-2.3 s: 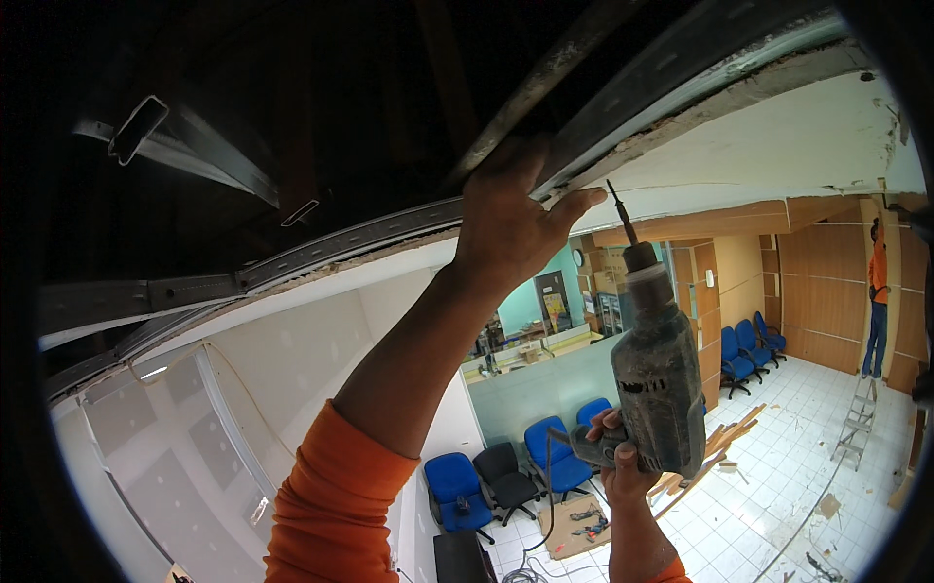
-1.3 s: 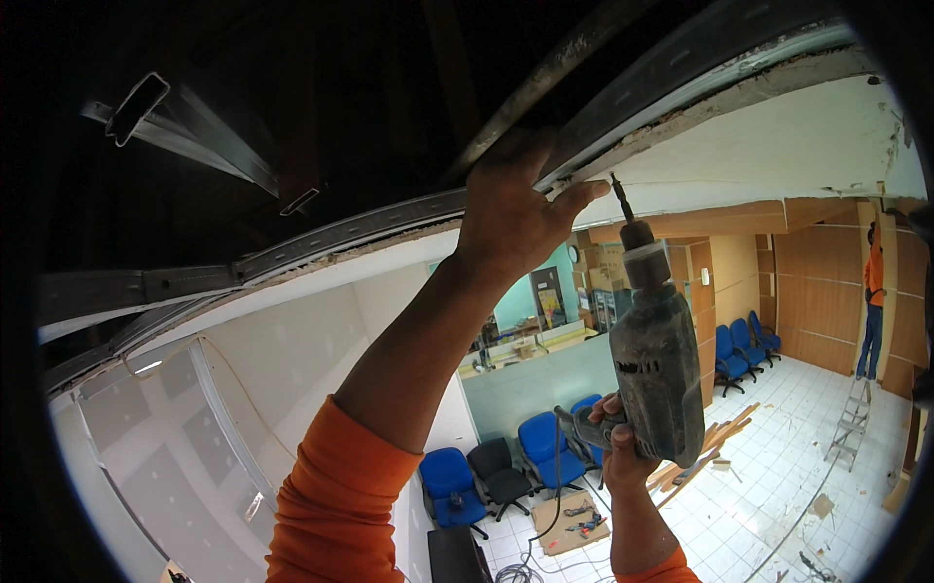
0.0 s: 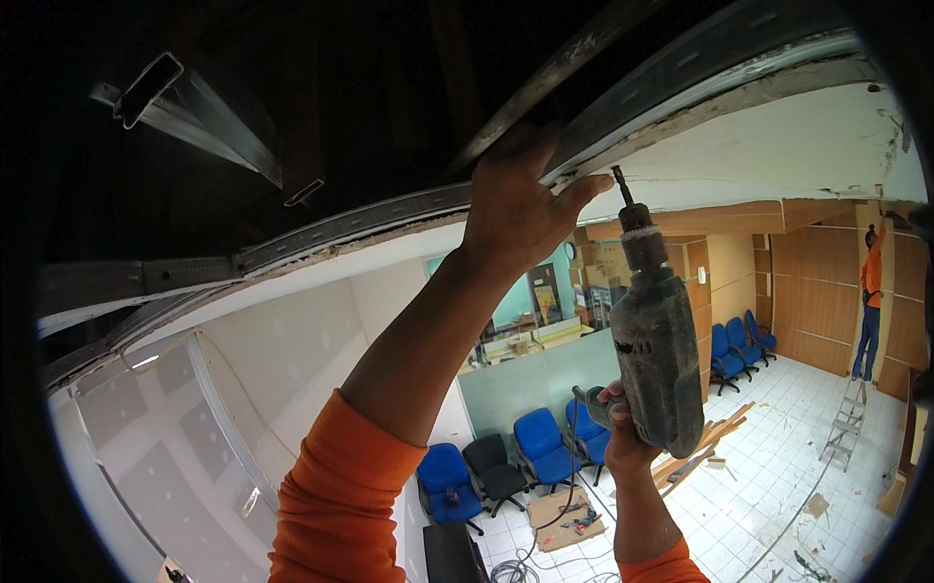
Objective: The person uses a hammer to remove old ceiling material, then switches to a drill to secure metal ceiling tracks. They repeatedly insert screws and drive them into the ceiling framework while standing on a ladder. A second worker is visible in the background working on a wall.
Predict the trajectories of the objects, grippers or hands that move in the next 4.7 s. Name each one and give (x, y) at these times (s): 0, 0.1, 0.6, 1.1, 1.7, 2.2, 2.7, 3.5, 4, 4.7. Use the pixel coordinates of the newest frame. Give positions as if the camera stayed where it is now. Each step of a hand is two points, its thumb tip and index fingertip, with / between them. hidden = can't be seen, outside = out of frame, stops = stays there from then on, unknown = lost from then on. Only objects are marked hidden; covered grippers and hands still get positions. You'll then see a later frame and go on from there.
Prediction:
dark green corded power drill: (655, 344) (655, 345) (657, 345) (656, 345) (656, 345) (660, 346) (651, 348) (673, 375) (690, 406) (685, 416)
left hand: (596, 186)/(574, 147) (595, 185)/(573, 146) (595, 185)/(572, 142) (596, 184)/(574, 141) (595, 185)/(575, 145) (595, 185)/(574, 143) (595, 186)/(576, 144) (602, 187)/(576, 146) (618, 186)/(578, 144) (596, 261)/(563, 179)
right hand: (609, 406)/(621, 386) (608, 405)/(621, 387) (611, 400)/(619, 388) (620, 398)/(618, 386) (621, 396)/(625, 383) (624, 397)/(632, 378) (623, 391)/(626, 378) (620, 418)/(641, 396) (640, 444)/(648, 421) (636, 485)/(665, 431)

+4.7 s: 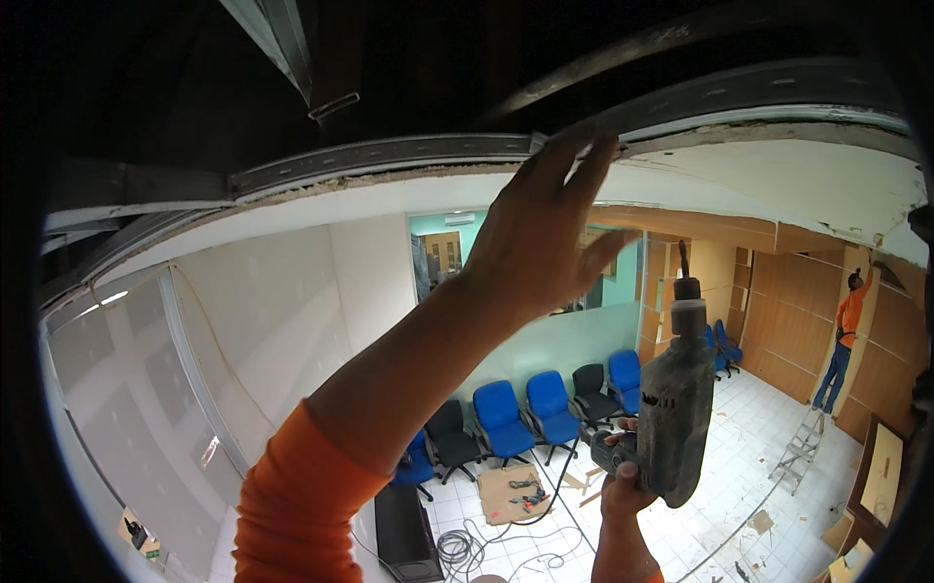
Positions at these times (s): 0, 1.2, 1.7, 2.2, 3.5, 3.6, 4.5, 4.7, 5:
dark green corded power drill: (677, 408) hidden hidden (527, 458) (541, 430) (543, 429) (564, 433) (586, 431) (601, 428)
left hand: (627, 239)/(613, 150) outside outside outside outside outside (376, 560)/(377, 553) (443, 469)/(439, 467) (532, 291)/(531, 290)

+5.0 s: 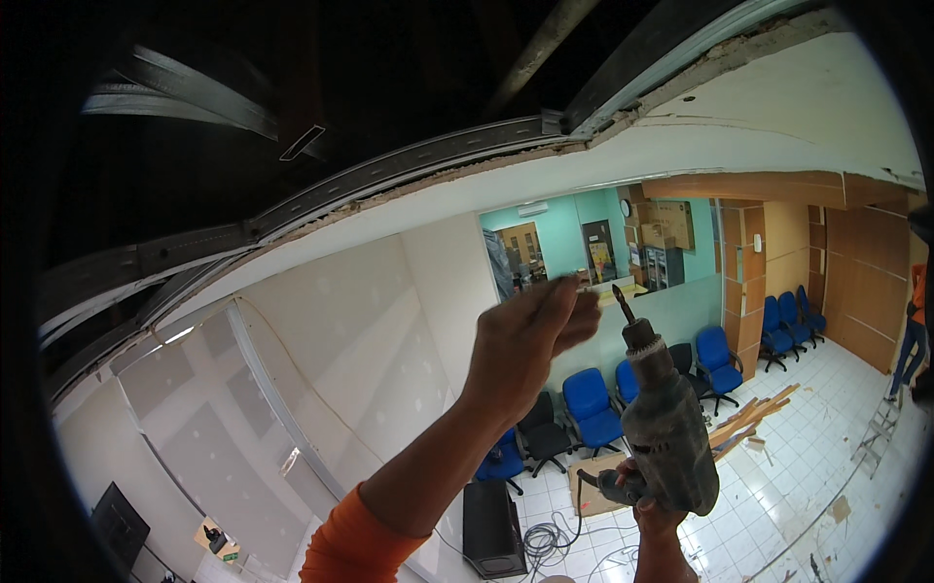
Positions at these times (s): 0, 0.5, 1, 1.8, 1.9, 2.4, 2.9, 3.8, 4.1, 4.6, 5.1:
dark green corded power drill: (667, 433) (676, 409) (677, 394) (673, 327) (673, 326) (679, 320) (668, 314) (661, 304) stops
small black screw: (582, 283) (614, 224) (624, 221) (628, 140) (628, 141) (634, 149) (626, 139) stops
left hand: (570, 289)/(576, 286) (602, 218)/(631, 223) (617, 209)/(636, 219) (640, 157)/(642, 158) (640, 157)/(643, 159) (675, 127)/(634, 61) (675, 120)/(631, 68) (669, 118)/(624, 67) (672, 116)/(634, 62) (670, 119)/(627, 62) (673, 130)/(636, 67)
right hand: (638, 507)/(645, 451) (643, 485)/(654, 428) (652, 469)/(661, 417) (628, 398)/(655, 354) (629, 395)/(655, 353) (643, 383)/(650, 350) (626, 376)/(642, 352) (617, 358)/(633, 338) (613, 354)/(630, 339) (611, 352)/(639, 328) (621, 352)/(644, 329)

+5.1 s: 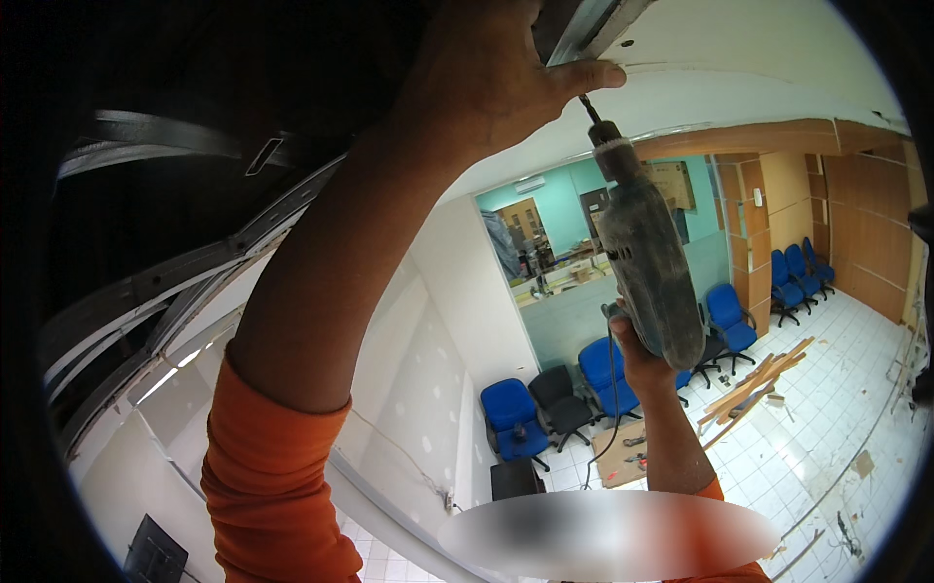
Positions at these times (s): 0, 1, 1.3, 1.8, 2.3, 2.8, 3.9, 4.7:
dark green corded power drill: (648, 259) (647, 390) (657, 357) (585, 361) (563, 393) (467, 478) outside outside
left hand: (622, 80)/(574, 23) (485, 460)/(485, 417) (317, 571)/(299, 558) outside outside outside outside outside
right hand: (616, 318)/(637, 293) (615, 447)/(621, 409) (631, 425)/(613, 389) (571, 414)/(553, 385) (561, 422)/(537, 392) (485, 529)/(471, 492) outside/(424, 580) outside

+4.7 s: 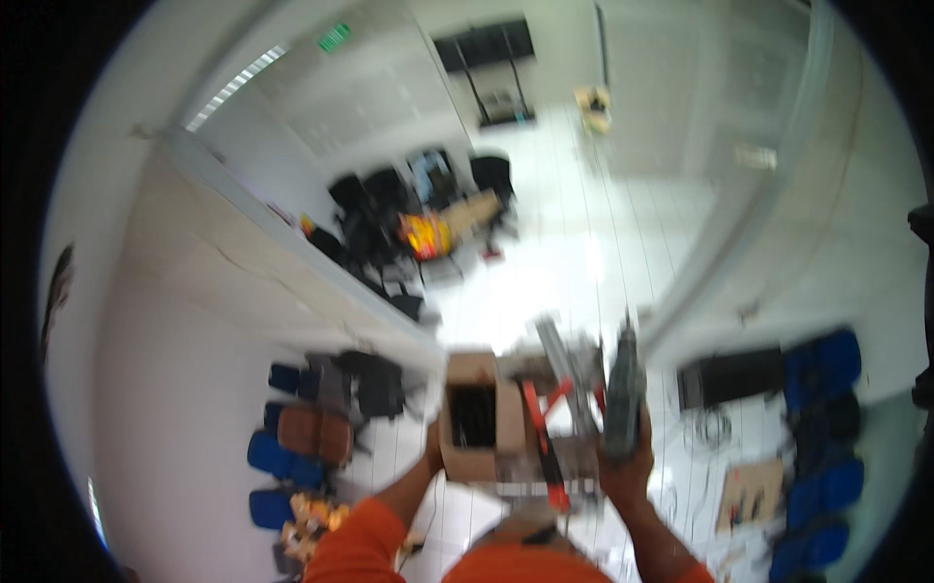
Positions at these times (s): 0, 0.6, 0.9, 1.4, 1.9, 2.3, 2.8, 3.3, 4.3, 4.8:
dark green corded power drill: (623, 396) (632, 367) (634, 366) (637, 381) (639, 393) (642, 392) (654, 380) (642, 338) (828, 393) (876, 425)
left hand: (448, 412)/(468, 406) (461, 407)/(472, 399) (449, 413)/(455, 404) (464, 382)/(471, 373) (481, 388)/(488, 377) (470, 393)/(488, 401) (468, 389)/(477, 394) (473, 403)/(470, 375) (485, 391)/(459, 354) (425, 350)/(339, 289)
right hand: (600, 439)/(642, 401) (601, 431)/(630, 407) (596, 421)/(626, 392) (601, 436)/(637, 410) (610, 432)/(643, 414) (605, 432)/(659, 405) (620, 415)/(661, 391) (620, 407)/(662, 377) (737, 406)/(807, 412) (780, 423)/(851, 436)

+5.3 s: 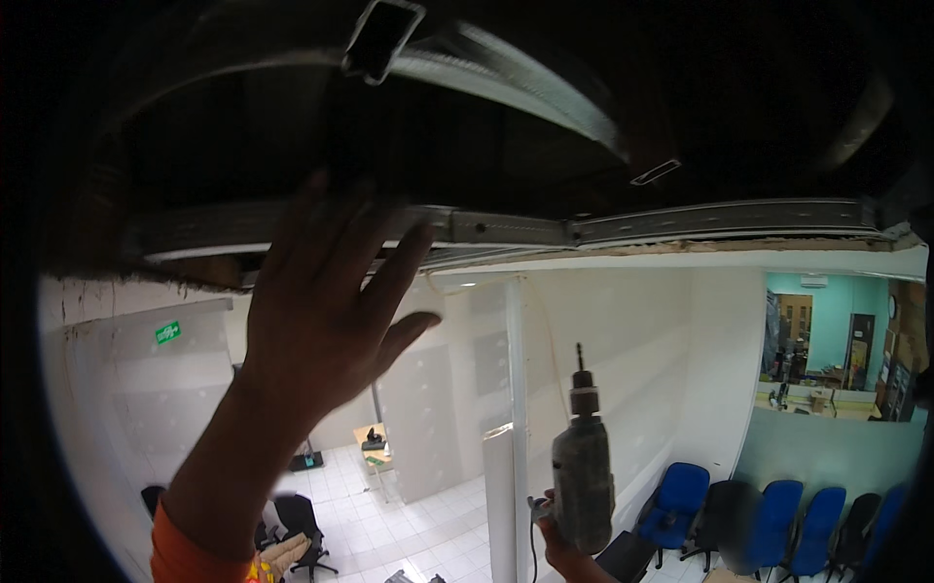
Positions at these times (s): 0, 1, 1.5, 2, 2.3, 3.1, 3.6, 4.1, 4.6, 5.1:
dark green corded power drill: (582, 475) (575, 474) (574, 467) (588, 473) (598, 479) (626, 503) (644, 493) (653, 525) (665, 510) (693, 539)
left hand: (423, 322)/(416, 234) (470, 251)/(448, 179) (462, 251)/(439, 170) (472, 253)/(452, 177) (508, 234)/(453, 143) (564, 67)/(559, 50) (566, 96)/(550, 53) (568, 72)/(578, 59) (606, 145)/(540, 84) (596, 153)/(562, 78)
right hand: (533, 518)/(552, 494) (543, 525)/(557, 501) (534, 514)/(548, 491) (540, 524)/(562, 487) (549, 529)/(582, 493) (581, 535)/(621, 498) (599, 528)/(642, 488) (598, 573)/(633, 536) outside/(657, 546) outside/(661, 559)

